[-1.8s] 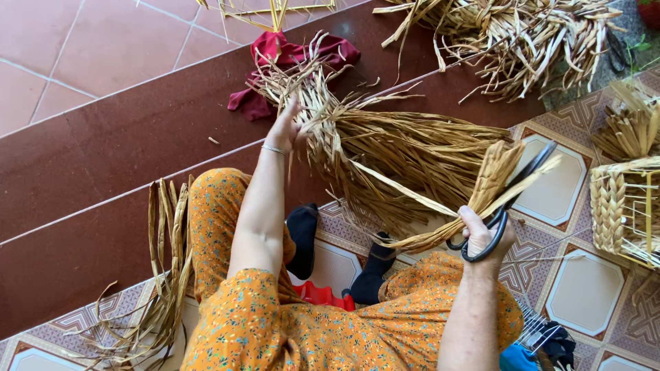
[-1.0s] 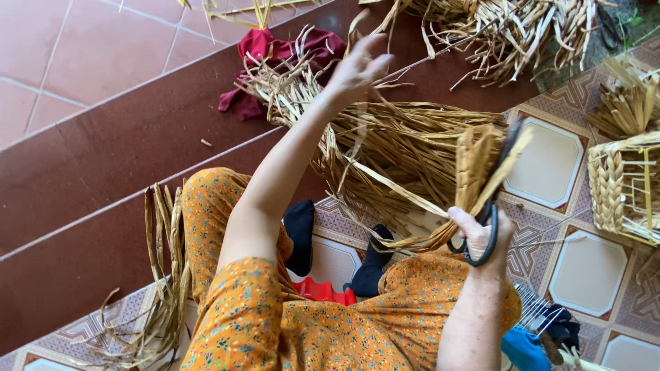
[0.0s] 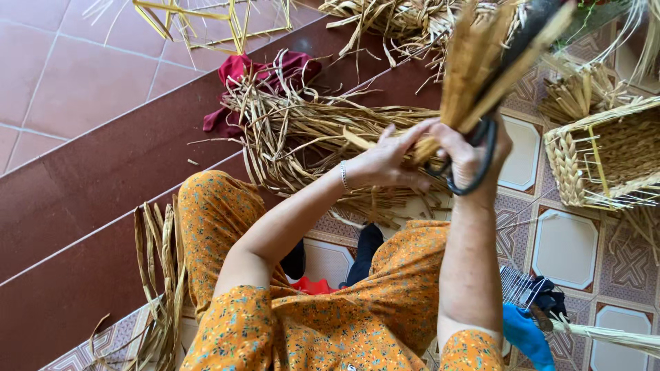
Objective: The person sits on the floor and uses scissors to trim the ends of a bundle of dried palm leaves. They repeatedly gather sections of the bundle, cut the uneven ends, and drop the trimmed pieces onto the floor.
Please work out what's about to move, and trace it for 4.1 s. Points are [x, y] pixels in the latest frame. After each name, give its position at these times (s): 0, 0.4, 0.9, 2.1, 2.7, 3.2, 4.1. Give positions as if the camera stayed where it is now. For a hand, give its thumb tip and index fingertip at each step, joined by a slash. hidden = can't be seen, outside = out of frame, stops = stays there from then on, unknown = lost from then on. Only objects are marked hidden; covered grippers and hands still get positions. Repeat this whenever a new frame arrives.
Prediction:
black-handled scissors: [487, 126] [455, 85] [362, 197] [319, 188] [331, 187] [331, 168] [325, 184]
thick handful of dried leaves: [454, 113] [327, 73] [228, 134] [226, 146] [222, 150] [223, 159] [199, 145]
left hand: [425, 190]/[433, 119] [322, 105]/[332, 101] [160, 122]/[181, 120] [161, 147]/[183, 119] [155, 156]/[173, 127] [142, 158]/[161, 129] [108, 158]/[125, 123]
right hand: [441, 125]/[463, 98] [427, 94]/[441, 75] [370, 203]/[348, 192] [330, 189]/[306, 190] [338, 193]/[318, 196] [352, 161]/[315, 173] [337, 172]/[311, 187]

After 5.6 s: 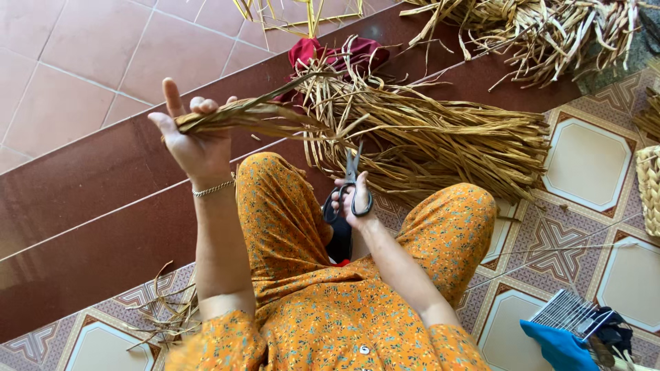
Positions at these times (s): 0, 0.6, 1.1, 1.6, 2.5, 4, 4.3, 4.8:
black-handled scissors: [351, 183] [364, 171] [399, 158] [415, 160] [442, 161] [461, 155] [462, 143] [427, 181]
thick handful of dried leaves: [242, 115] [194, 122] [2, 186] [223, 250] hidden hidden hidden hidden
small bundle of sorted dried leaves: [177, 314] [177, 314] [177, 314] [212, 247] [217, 240] [202, 234] stops
few dried leaf strips: hidden hidden hidden hidden hidden [419, 129] [414, 138] [391, 159]
left hand: [149, 118]/[166, 82] [97, 153]/[110, 118] [42, 168]/[50, 160] [239, 235]/[224, 234] [253, 226]/[215, 203] [407, 135]/[415, 139] [410, 193]/[409, 182] [384, 134]/[397, 139]
right hand: [369, 173]/[337, 183] [368, 164]/[353, 171] [412, 145]/[389, 153] [425, 147]/[404, 157] [458, 145]/[431, 153] [456, 146]/[443, 156] [431, 149]/[442, 137] [400, 201]/[412, 178]

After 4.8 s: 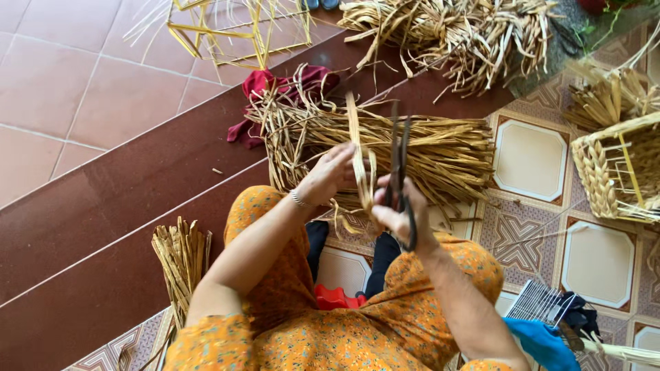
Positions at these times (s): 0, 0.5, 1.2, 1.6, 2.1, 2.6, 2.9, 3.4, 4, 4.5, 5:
black-handled scissors: [398, 185] [367, 211] [398, 197] [394, 197] [400, 193] [389, 196] [393, 194] [392, 192] [442, 179] [460, 169] [421, 171]
few dried leaf strips: [361, 170] [345, 170] [347, 190] [346, 190] [341, 185] [344, 185] [344, 182] [344, 183] [339, 166] [334, 219] [361, 190]
left hand: [351, 148]/[363, 151] [350, 142]/[354, 142] [357, 175]/[358, 176] [358, 179]/[359, 180] [356, 175]/[353, 164] [354, 175]/[354, 152] [356, 182]/[350, 156] [355, 181]/[355, 176] [350, 167]/[344, 155] [350, 218]/[353, 214] [371, 197]/[377, 196]
right hand: [376, 209]/[383, 186] [353, 237]/[358, 215] [400, 205]/[387, 189] [392, 203]/[382, 195] [395, 204]/[384, 192] [393, 204]/[378, 190] [396, 201]/[382, 187] [397, 200]/[380, 192] [451, 180]/[424, 178] [478, 169]/[441, 166] [405, 164]/[410, 166]

